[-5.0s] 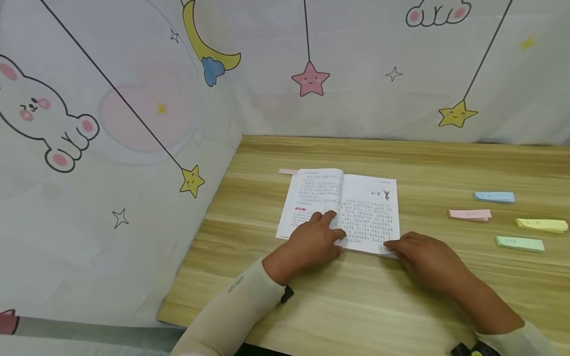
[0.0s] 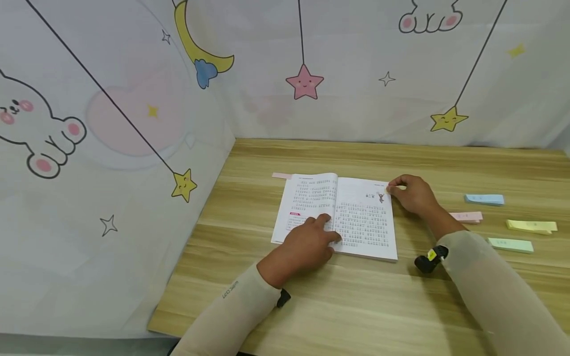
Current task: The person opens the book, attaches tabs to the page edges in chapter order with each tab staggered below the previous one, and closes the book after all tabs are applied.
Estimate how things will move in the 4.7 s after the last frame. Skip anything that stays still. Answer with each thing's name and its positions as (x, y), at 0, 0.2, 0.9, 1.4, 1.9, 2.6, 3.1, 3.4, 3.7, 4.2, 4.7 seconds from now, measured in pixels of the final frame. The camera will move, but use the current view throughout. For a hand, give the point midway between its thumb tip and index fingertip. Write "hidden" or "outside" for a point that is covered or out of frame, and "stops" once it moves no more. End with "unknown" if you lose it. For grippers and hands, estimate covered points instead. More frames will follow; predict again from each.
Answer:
yellow sticky tab: (392, 191) (392, 190) (395, 191) (400, 191) (403, 192) (406, 180) (332, 148) (283, 181) stops
left hand: (330, 242) (330, 243) (330, 242) (330, 243) (334, 243) (336, 238) (327, 205) (326, 230) (335, 238) (330, 208) (329, 231)
right hand: (382, 187) (382, 187) (382, 189) (384, 190) (377, 251) (376, 235) (379, 243) (383, 248) (380, 242) (376, 234) (384, 243)

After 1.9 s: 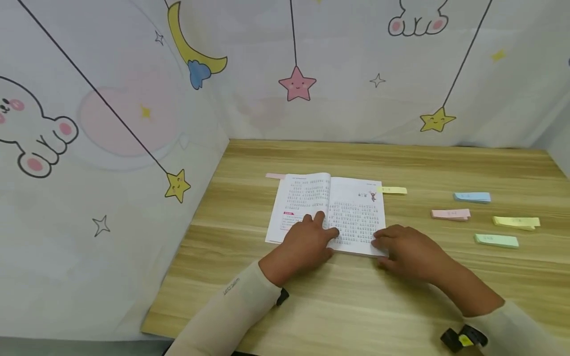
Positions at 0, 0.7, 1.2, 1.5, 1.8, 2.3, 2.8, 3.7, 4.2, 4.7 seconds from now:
yellow sticky tab: (394, 191) (396, 178) (324, 148) (276, 180) stops
left hand: (328, 242) (329, 237) (320, 204) (319, 229) (328, 237) (323, 207) (322, 230) (321, 204) (324, 228) (323, 214)
right hand: (369, 249) (367, 232) (371, 241) (375, 245) (372, 239) (368, 232) (376, 241) (372, 237) (371, 238) (364, 221)

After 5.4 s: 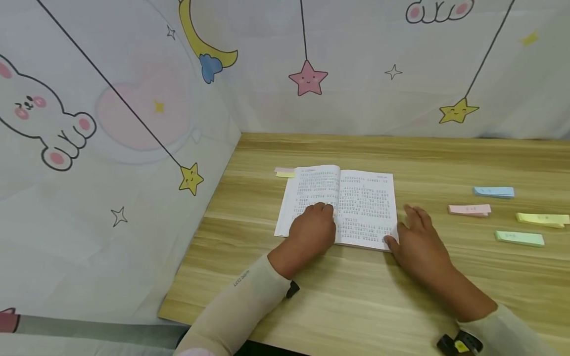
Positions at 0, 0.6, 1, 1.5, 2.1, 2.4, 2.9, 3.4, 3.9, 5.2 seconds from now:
left hand: (326, 219) (327, 209) (327, 213) (331, 213) (332, 213) (337, 212) (330, 209) (331, 211) (336, 210) (321, 217)
right hand: (387, 233) (354, 238) (382, 231) (349, 239) (384, 231) (358, 233) (384, 230) (353, 237) (371, 227) (373, 232)

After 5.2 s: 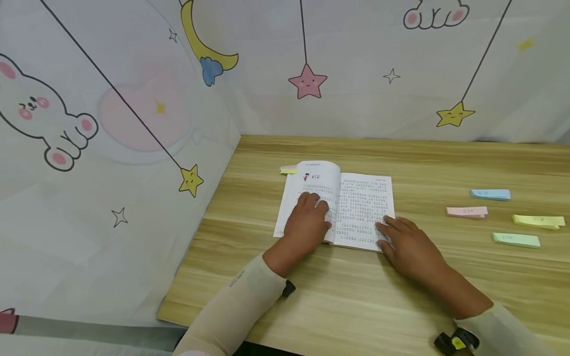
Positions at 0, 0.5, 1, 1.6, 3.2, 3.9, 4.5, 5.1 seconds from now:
blue sticky tab: (491, 194) (491, 194) (491, 194) (479, 193) hidden (458, 183) (410, 183) (398, 188)
left hand: (321, 219) (339, 238) stops
right hand: (372, 233) (372, 233) (463, 212) (477, 187) unknown

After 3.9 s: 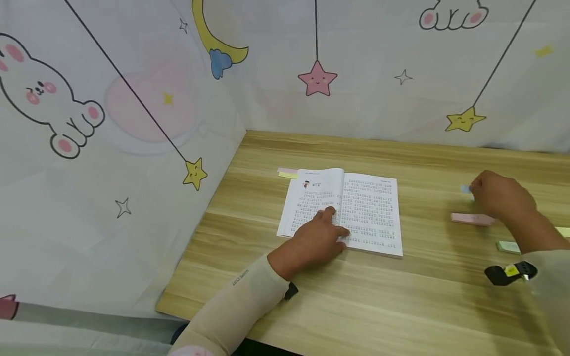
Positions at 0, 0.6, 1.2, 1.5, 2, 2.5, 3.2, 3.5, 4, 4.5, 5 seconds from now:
blue sticky tab: (466, 189) (417, 187) (404, 191) (404, 190) (404, 190) (403, 190) (408, 193) (408, 193) (408, 193) (411, 185) (333, 149)
left hand: (341, 239) (341, 238) (340, 238) (340, 238) (340, 238) (340, 238) (340, 237) (342, 236) (341, 237) (337, 230) (327, 197)
right hand: (466, 189) (404, 185) (387, 190) (388, 190) (387, 191) (387, 189) (393, 192) (406, 214) (410, 235) (397, 237) (382, 246)

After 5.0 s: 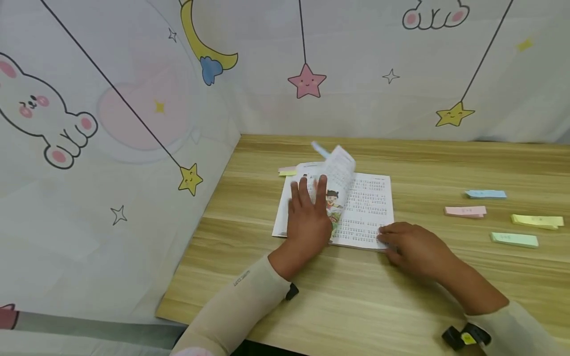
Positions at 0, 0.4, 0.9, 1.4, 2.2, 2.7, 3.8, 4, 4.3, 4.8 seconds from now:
blue sticky tab: (321, 149) (285, 179) stops
left hand: (320, 196) (330, 228) (328, 206) (330, 224) (321, 200) (332, 233) (330, 221) (336, 229) (327, 211) (342, 216)
right hand: (376, 243) (379, 240) (381, 226) (383, 235) (381, 234) (381, 236) (384, 233) (384, 231) (380, 213) (365, 222)

